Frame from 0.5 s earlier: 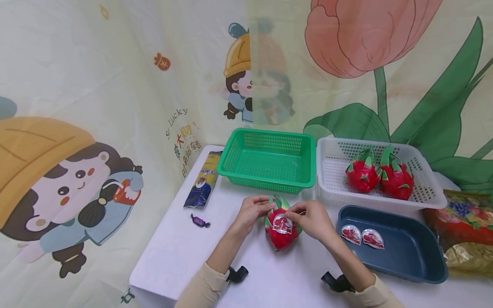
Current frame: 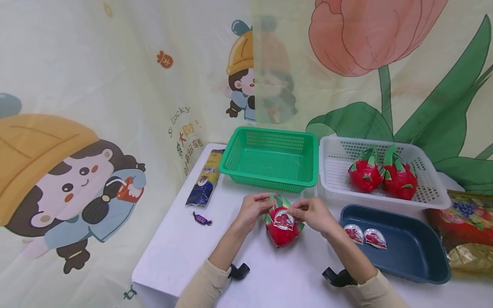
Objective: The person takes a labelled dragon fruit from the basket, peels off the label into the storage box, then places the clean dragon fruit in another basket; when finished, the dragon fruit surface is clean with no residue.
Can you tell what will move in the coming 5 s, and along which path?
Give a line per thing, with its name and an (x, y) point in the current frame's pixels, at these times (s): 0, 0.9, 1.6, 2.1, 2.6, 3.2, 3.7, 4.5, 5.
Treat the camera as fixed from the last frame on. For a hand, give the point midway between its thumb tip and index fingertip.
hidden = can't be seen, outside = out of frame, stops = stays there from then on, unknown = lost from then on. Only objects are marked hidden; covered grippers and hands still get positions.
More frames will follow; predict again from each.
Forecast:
red and white fruit label: (283, 220) (289, 211) (317, 203) (357, 213) (380, 221) (397, 235) (398, 243) stops
right hand: (288, 213) (293, 205) (323, 195) (358, 205) (381, 214) (399, 226) (397, 233) (395, 237) (396, 238)

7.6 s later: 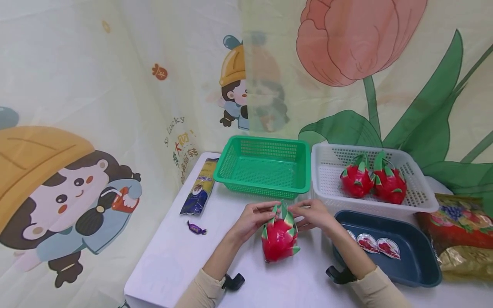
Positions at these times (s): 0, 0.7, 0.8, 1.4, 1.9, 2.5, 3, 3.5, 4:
red dragon fruit: (280, 238) (281, 241) (283, 243) (311, 238) (337, 210) (342, 184) (336, 170) (338, 175) (332, 177)
left hand: (276, 209) (276, 210) (276, 210) (279, 203) (292, 205) (311, 198) (315, 192) stops
right hand: (289, 211) (288, 216) (290, 216) (317, 206) (344, 183) (345, 165) (346, 151) (345, 156) (342, 156)

